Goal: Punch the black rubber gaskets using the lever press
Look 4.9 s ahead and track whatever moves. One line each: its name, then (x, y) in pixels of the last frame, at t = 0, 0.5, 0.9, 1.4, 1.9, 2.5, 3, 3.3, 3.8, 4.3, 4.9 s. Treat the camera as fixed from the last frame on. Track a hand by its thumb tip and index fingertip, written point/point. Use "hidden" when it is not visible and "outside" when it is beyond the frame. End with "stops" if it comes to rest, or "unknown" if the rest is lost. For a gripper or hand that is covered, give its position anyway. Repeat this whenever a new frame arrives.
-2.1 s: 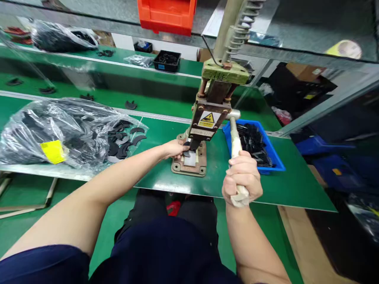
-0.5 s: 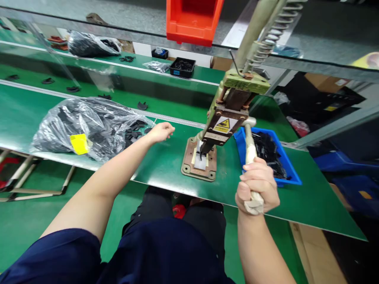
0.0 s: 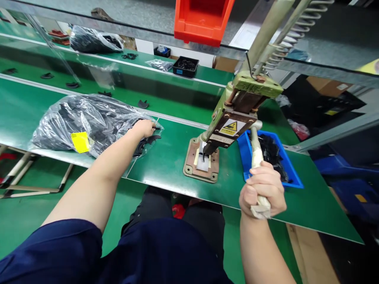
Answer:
tape-wrapped press lever: (257, 159) (257, 160) (259, 161) (259, 161) (259, 160) (258, 161) (259, 161) (258, 161) (334, 133) (340, 136) (340, 136)
curved black rubber gasket: (204, 156) (204, 156) (204, 156) (204, 156) (204, 156) (204, 156) (204, 156) (204, 156) (202, 156) (203, 174) (209, 177)
curved black rubber gasket: (155, 126) (183, 150) (192, 148) (197, 148) (198, 151) (197, 150) (198, 151) (198, 152) (195, 154) (195, 169) (204, 175)
small black plastic strip: hidden hidden hidden hidden hidden hidden hidden hidden (205, 157) (209, 177) (213, 187)
left hand: (155, 132)/(155, 129) (184, 153)/(183, 152) (196, 151)/(189, 153) (200, 151)/(194, 152) (204, 154)/(198, 155) (202, 152)/(197, 153) (203, 153)/(199, 154) (200, 151)/(199, 154) (201, 152)/(197, 155) (203, 171)/(194, 173) (209, 181)/(194, 184)
right hand: (247, 185)/(248, 191) (248, 185)/(249, 192) (246, 187)/(248, 192) (246, 187)/(249, 193) (248, 188)/(249, 192) (248, 187)/(248, 191) (249, 187)/(249, 192) (249, 187)/(249, 192) (316, 137)/(356, 102) (203, 178)/(203, 175) (208, 187)/(207, 184)

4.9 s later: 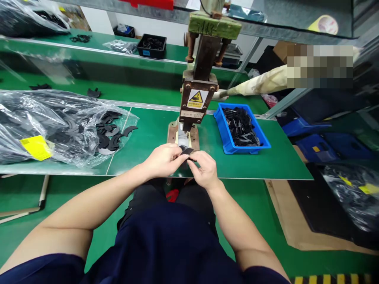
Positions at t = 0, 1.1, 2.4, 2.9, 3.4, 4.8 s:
curved black rubber gasket: (187, 152) (209, 164) (159, 125) (149, 96) stops
curved black rubber gasket: (182, 151) (197, 159) (155, 126) (148, 97) stops
small black plastic strip: (192, 160) (210, 165) (161, 124) hidden hidden hidden
left hand: (188, 156)/(174, 162) (204, 158)/(193, 166) (160, 120)/(154, 123) (160, 111)/(157, 110) (162, 147)/(154, 145) (157, 149)/(157, 149)
right hand: (189, 162)/(187, 159) (199, 164)/(199, 161) (210, 164)/(208, 161) unknown

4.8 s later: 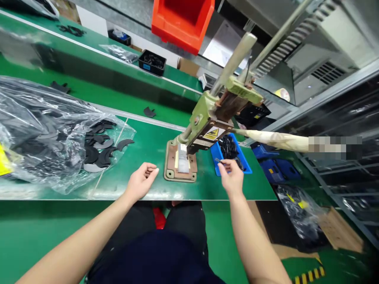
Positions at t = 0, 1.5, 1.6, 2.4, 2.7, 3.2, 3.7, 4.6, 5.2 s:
tape-wrapped press lever: (284, 141) (284, 141) (284, 141) (283, 147) (249, 162) (233, 159) (232, 157) (233, 160) (233, 160)
small black plastic strip: (220, 161) (189, 186) (179, 170) (185, 156) (184, 157) (180, 153) hidden hidden hidden
curved black rubber gasket: (124, 144) (124, 144) (124, 144) (124, 144) (124, 144) (124, 144) (128, 140) (181, 153) (184, 155)
left hand: (158, 169)/(156, 169) (184, 195)/(180, 186) (181, 170)/(175, 165) (182, 157)/(182, 157) (182, 157)/(182, 157) (176, 154)/(177, 152) (132, 140)/(127, 140) (181, 152)/(173, 155) (186, 155)/(182, 154)
right hand: (220, 162)/(220, 161) (202, 199)/(201, 193) (239, 182)/(243, 174) (304, 151)/(283, 153) (247, 180)/(252, 188) (226, 185)/(229, 192) (228, 184)/(228, 191) stops

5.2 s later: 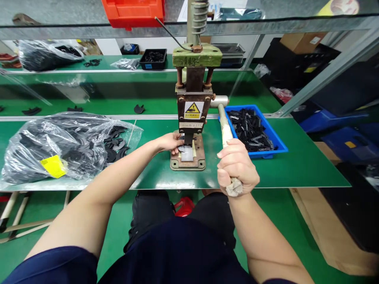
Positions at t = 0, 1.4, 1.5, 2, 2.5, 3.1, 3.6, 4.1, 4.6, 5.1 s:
tape-wrapped press lever: (227, 137) (226, 135) (223, 134) (226, 135) (225, 134) (224, 134) (223, 134) (223, 135) (222, 132) (276, 84)
curved black rubber gasket: (181, 143) (183, 145) (183, 145) (183, 145) (183, 145) (183, 145) (183, 145) (183, 145) (183, 145) (180, 160)
curved black rubber gasket: hidden hidden hidden (123, 144) (128, 138) (170, 140) (179, 141) (179, 141) (179, 142) (164, 159)
left hand: (189, 143)/(186, 143) (125, 145)/(125, 143) (124, 144)/(125, 142) (122, 149)/(125, 142) (132, 141)/(135, 138) (174, 144)/(171, 147) (183, 142)/(179, 144) (185, 143)/(179, 145) (184, 142)/(180, 146) (170, 159)/(166, 164)
right hand: (218, 168)/(222, 176) (218, 165)/(224, 174) (218, 165)/(224, 174) (218, 164)/(223, 173) (218, 165)/(223, 174) (218, 165)/(223, 174) (219, 166)/(223, 174) (219, 166)/(223, 174) (225, 160)/(230, 162) (183, 165)/(186, 154)

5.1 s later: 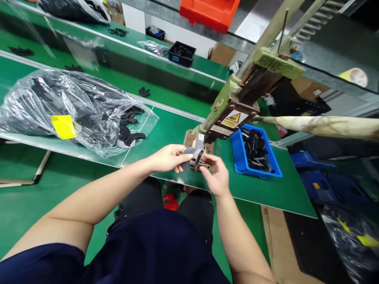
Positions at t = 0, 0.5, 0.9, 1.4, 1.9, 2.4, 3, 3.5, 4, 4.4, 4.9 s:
curved black rubber gasket: (198, 159) (205, 173) (214, 178) (209, 175) (211, 174) (199, 161) (192, 106) stops
curved black rubber gasket: (189, 155) (198, 175) (208, 177) (209, 177) (210, 181) (196, 164) (191, 107) stops
small black plastic strip: hidden hidden hidden hidden hidden hidden hidden hidden hidden (259, 153) (256, 167)
left hand: (197, 157)/(187, 160) (208, 171)/(196, 173) (217, 175)/(203, 177) (208, 169)/(199, 167) (207, 172)/(195, 176) (195, 159)/(190, 162) (184, 109)/(182, 111) (182, 135)/(177, 142) (185, 144)/(178, 149) (185, 144)/(178, 150) (181, 142)/(177, 147)
right hand: (203, 165)/(208, 156) (200, 175)/(202, 173) (207, 178)/(208, 177) (208, 178)/(207, 174) (205, 181)/(203, 179) (206, 180)/(207, 175) (232, 185)/(229, 184) (253, 156)/(257, 156) (251, 149)/(256, 149) (259, 150)/(262, 151) (258, 165)/(252, 163)

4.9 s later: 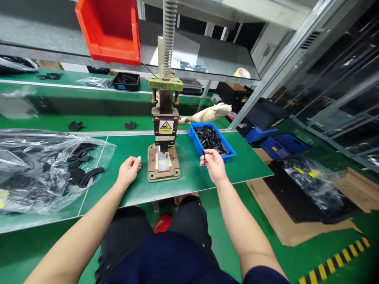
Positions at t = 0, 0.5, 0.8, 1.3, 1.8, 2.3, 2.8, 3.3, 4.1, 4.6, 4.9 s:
tape-wrapped press lever: (207, 114) (207, 114) (207, 114) (207, 114) (207, 114) (203, 122) (189, 145) stops
small black plastic strip: (206, 154) (173, 186) (171, 190) (171, 192) (155, 159) (162, 155) (158, 156) hidden hidden hidden hidden
curved black rubber gasket: hidden (92, 172) (92, 172) (92, 172) (92, 172) (92, 172) (92, 172) (94, 168) (145, 153) (153, 151) (156, 154)
left hand: (141, 158)/(140, 164) (167, 194)/(169, 184) (167, 195)/(170, 187) (168, 195)/(167, 195) (154, 159)/(151, 159) (159, 156)/(160, 157) (159, 157)/(161, 157) (96, 172)/(93, 166) (147, 156)/(145, 157) (157, 151)/(151, 156) (162, 152)/(155, 155)
right hand: (205, 152)/(204, 152) (178, 183)/(180, 186) (177, 184)/(179, 188) (174, 186)/(175, 190) (193, 155)/(193, 152) (206, 120)/(204, 122) (187, 169)/(190, 175) stops

